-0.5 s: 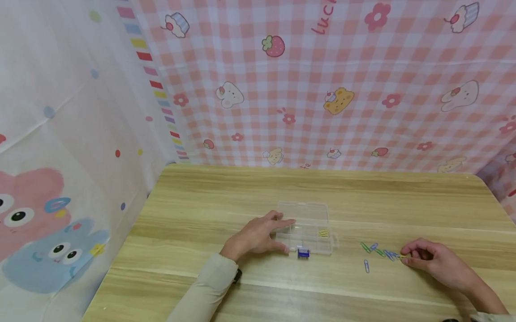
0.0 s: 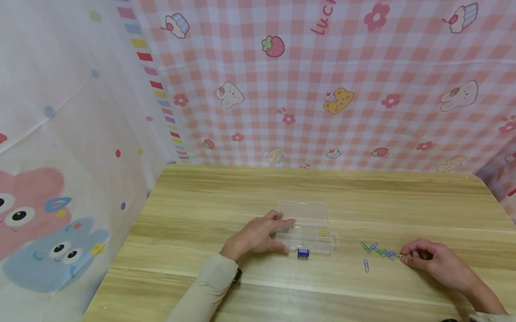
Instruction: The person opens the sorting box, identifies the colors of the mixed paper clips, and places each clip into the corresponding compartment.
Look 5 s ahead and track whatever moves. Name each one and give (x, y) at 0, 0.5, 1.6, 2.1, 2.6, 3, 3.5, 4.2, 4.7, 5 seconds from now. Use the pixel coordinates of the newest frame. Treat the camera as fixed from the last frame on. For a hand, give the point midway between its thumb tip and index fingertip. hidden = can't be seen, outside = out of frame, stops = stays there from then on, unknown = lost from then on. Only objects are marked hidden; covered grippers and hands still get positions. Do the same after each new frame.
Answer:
yellow paper clip: (401, 256) (400, 256) (384, 242) (370, 234) (353, 230) (336, 229) (324, 231) (323, 233) hidden hidden
right hand: (395, 252) (395, 253) (378, 239) (366, 233) (349, 228) (334, 225) (324, 226) (332, 225) (361, 229) (371, 236)

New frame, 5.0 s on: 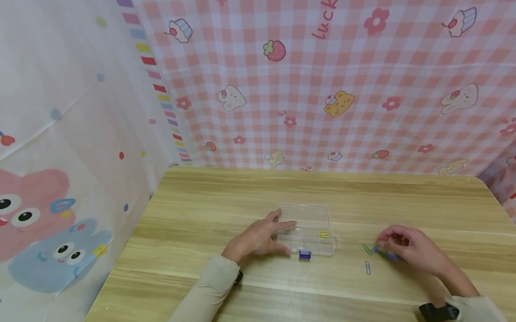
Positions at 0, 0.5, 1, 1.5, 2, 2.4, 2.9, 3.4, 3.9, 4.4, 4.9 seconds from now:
blue paper clip: hidden (394, 256) (394, 256) (394, 256) (394, 255) (396, 252) (394, 252) (390, 245) (371, 235) (347, 233) (334, 236)
right hand: (372, 238) (384, 246) (388, 250) (388, 250) (390, 251) (391, 249) (390, 247) (385, 241) (367, 233) (345, 232) (334, 234)

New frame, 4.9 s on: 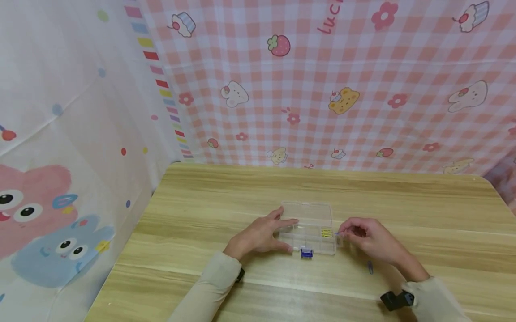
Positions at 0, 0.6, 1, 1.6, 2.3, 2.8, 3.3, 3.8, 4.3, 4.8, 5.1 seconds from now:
blue paper clip: (337, 234) (330, 237) (327, 244) stops
right hand: (337, 233) (329, 235) (329, 237) (363, 237) (385, 248) stops

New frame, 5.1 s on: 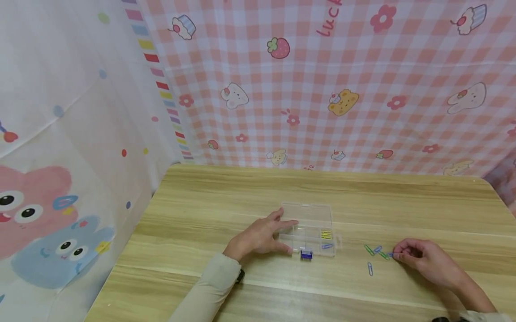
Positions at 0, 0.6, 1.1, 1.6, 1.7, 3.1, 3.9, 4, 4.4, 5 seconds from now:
blue paper clip: (391, 255) (380, 247) (358, 240) (340, 239) (338, 239) (327, 246) hidden hidden hidden hidden
right hand: (386, 250) (374, 243) (354, 237) (338, 237) (337, 237) (343, 237) (368, 237) (369, 237) (369, 241) (369, 244)

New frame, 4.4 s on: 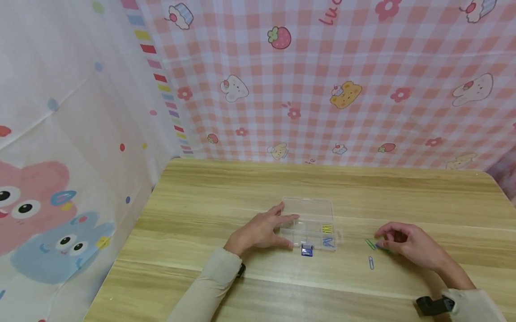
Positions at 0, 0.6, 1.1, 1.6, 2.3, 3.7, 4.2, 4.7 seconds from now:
blue paper clip: (378, 244) (379, 242) (378, 241) (378, 239) (377, 237) (331, 232) (328, 234) (328, 240)
right hand: (370, 236) (370, 238) (370, 238) (371, 236) (370, 234) (330, 229) stops

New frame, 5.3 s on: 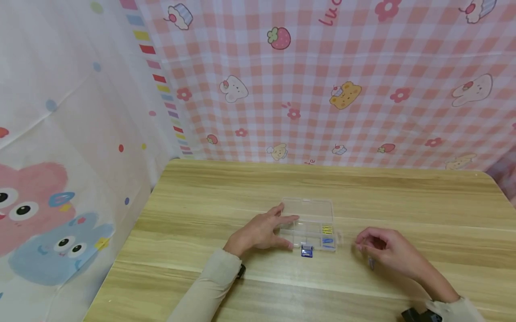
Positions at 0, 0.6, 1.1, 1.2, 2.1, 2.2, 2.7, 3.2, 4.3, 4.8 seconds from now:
blue paper clip: (371, 263) (371, 263) (371, 263) (371, 263) (372, 263) (372, 263) (368, 262) (366, 258) (342, 238) (334, 237)
right hand: (351, 242) (365, 253) (365, 255) (365, 256) (364, 258) (364, 257) (367, 256) (365, 252) (342, 235) (335, 234)

